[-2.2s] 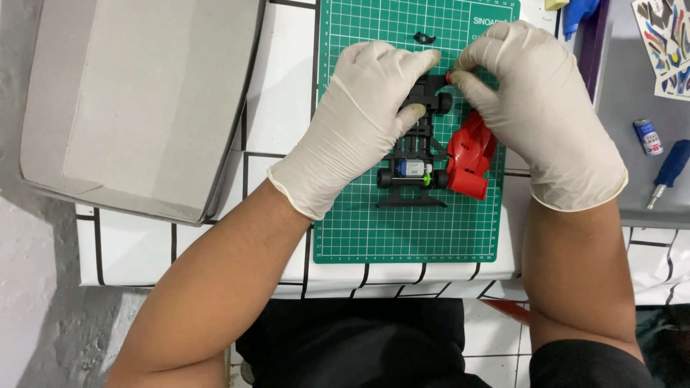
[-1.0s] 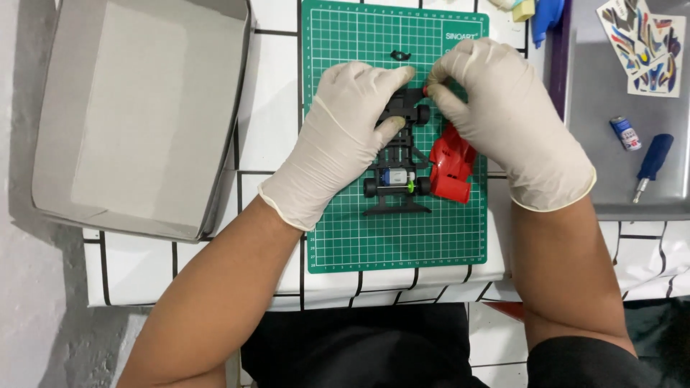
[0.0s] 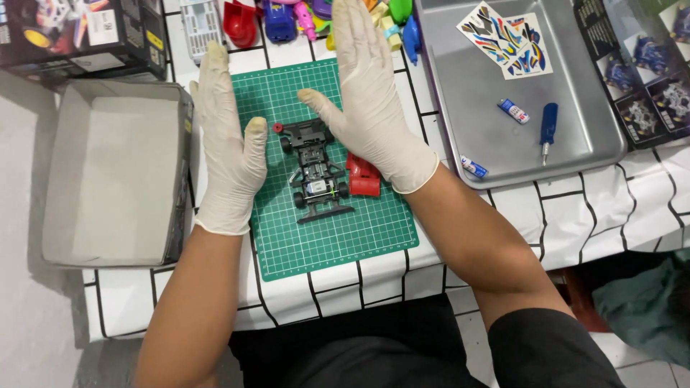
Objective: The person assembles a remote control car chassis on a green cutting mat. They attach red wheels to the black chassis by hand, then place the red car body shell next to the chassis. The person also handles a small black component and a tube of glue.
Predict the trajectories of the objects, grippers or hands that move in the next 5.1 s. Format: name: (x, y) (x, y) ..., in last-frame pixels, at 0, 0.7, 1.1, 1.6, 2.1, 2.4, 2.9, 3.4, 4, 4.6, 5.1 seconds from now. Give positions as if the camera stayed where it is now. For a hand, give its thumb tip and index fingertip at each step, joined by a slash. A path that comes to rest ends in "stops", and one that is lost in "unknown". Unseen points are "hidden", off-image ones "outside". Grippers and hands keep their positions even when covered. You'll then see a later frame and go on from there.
left hand: (260, 122)/(218, 56) (236, 146)/(243, 146) (256, 173)/(259, 169) (256, 166)/(259, 172) (283, 120)/(280, 130) (283, 122)/(288, 122) (286, 130)/(294, 128) (283, 124)/(283, 117) (285, 127)/(278, 115) (303, 160)/(273, 121) (303, 156)/(275, 126)
right hand: (294, 88)/(339, 10) (328, 60)/(369, 2) (327, 62)/(367, 4) (324, 74)/(360, 8) (280, 136)/(277, 127) (288, 125)/(282, 118) (285, 128)/(285, 125) (284, 125)/(288, 124) (280, 127)/(284, 126) (298, 112)/(300, 120) (296, 120)/(297, 124)

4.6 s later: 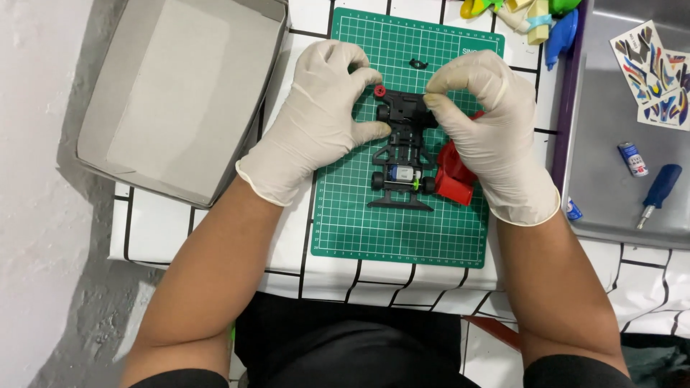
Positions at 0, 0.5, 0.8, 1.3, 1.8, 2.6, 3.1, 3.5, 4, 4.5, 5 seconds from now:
small red roller wheel: (379, 92) (381, 89) (391, 85) (407, 86) (412, 92) stops
tiny metal screw: (425, 95) (416, 98) (404, 103) (412, 90) (418, 94) stops
left hand: (389, 137)/(375, 81) (390, 132)/(376, 89) (400, 131)/(388, 82) (418, 128)/(404, 84) (426, 133)/(412, 85) (428, 139)/(413, 87) stops
right hand: (429, 87)/(434, 98) (418, 94)/(424, 101) (407, 100)/(414, 108) (421, 84)/(421, 91) (429, 84)/(427, 94) (428, 84)/(424, 93) (432, 87)/(428, 96) (430, 88)/(429, 100) (428, 89)/(425, 100) stops

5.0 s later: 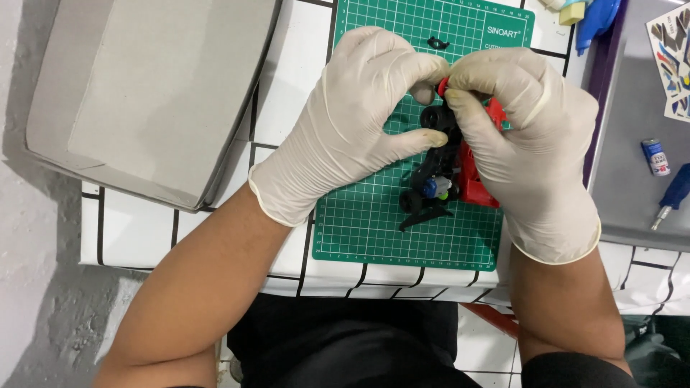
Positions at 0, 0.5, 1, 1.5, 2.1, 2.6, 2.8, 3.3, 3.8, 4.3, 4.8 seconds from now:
black toy car chassis: (441, 158) (442, 157) (447, 156) (456, 153) (454, 153) (466, 175) (466, 175) (466, 175) (466, 175) (442, 154) (430, 149)
small red roller wheel: (443, 86) (441, 86) (441, 86) (421, 77) (396, 74) stops
small red roller wheel: hidden hidden hidden hidden hidden hidden hidden (485, 209) (490, 294) (470, 251) (457, 224)
tiny metal screw: (448, 87) (433, 84) (418, 81) (404, 79) stops
left hand: (458, 140)/(447, 78) (454, 140)/(444, 73) (454, 140)/(443, 82) (426, 126)/(419, 74) (405, 117)/(387, 45) (354, 69)/(354, 63) (357, 67)/(359, 59) (476, 189)/(475, 160) (481, 274)/(480, 244) (433, 223)/(454, 172) (423, 218)/(435, 171)
right hand: (457, 80)/(456, 88) (452, 81)/(454, 86) (458, 85)/(454, 87) (503, 62)/(499, 45) (541, 43)/(543, 20) (544, 48)/(557, 20) (538, 50)/(548, 22) (444, 213)/(471, 178) (447, 266)/(468, 251) (494, 221)/(508, 205) (449, 213)/(452, 205)

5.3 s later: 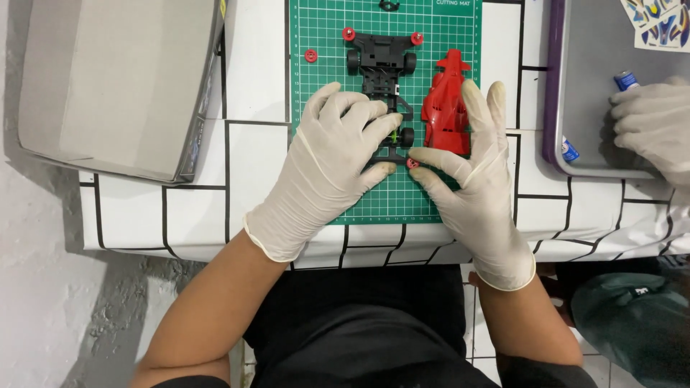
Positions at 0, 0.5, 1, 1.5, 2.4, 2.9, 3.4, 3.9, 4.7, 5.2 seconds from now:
small red roller wheel: (310, 56) (310, 56) (310, 56) (310, 56) (342, 120) (363, 207) (379, 189) (350, 164) stops
left hand: (395, 166)/(394, 117) (396, 166)/(394, 115) (396, 165)/(394, 114) (277, 58)/(297, 47) (342, 128)/(340, 109) (360, 215)/(358, 204) (337, 195)/(338, 177) (340, 169)/(336, 165) (338, 164)/(335, 166) (335, 163)/(338, 166)
right hand: (413, 161)/(410, 155) (409, 166)/(430, 168) (410, 169)/(436, 171) (440, 164)/(446, 147) (433, 167)/(441, 155) (358, 217)/(372, 201) (376, 189)/(385, 183) (351, 165)/(349, 155) (349, 159)/(348, 153) (351, 167)/(370, 168)

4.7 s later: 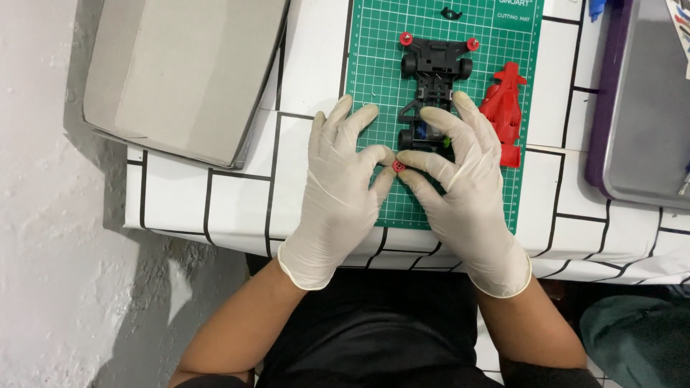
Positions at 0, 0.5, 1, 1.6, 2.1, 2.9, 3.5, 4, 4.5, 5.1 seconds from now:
left hand: (391, 165)/(387, 167) (388, 164)/(390, 167) (373, 158)/(366, 116) (535, 286)/(524, 265) (538, 301)/(524, 282) (435, 358)/(543, 187) outside/(541, 182) outside/(610, 316) outside/(589, 295) outside/(570, 223)
right hand: (401, 161)/(403, 156) (403, 170)/(425, 172) (479, 223)/(530, 169) (625, 331)/(524, 196) (645, 329)/(572, 190) (464, 263)/(480, 258) (525, 336)/(512, 326) (498, 320)/(500, 273) (534, 314)/(518, 295) (506, 308)/(526, 273)

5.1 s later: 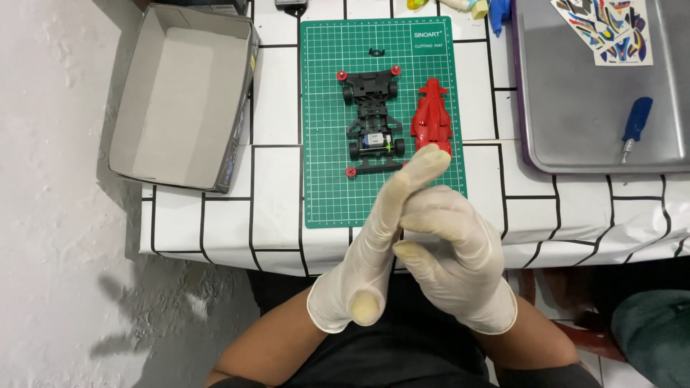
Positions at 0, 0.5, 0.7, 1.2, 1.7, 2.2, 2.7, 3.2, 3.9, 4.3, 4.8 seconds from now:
left hand: (368, 319)/(416, 166) (381, 288)/(396, 144) (318, 280)/(354, 140) (338, 305)/(386, 152) (319, 251)/(341, 131) (353, 219)/(403, 161) (304, 278)/(314, 148) (300, 231)/(309, 136) (302, 214)/(393, 182) (299, 220)/(372, 210) (286, 222)/(336, 231)
right hand: (400, 248)/(411, 217) (387, 237)/(386, 232) (380, 260)/(378, 255) (380, 234)/(379, 230) (355, 256)/(357, 257) (363, 226)/(373, 220) (370, 222)/(370, 222) (381, 223)/(382, 213) (430, 253)/(369, 226) (374, 246)/(346, 236) (394, 239)/(393, 260)

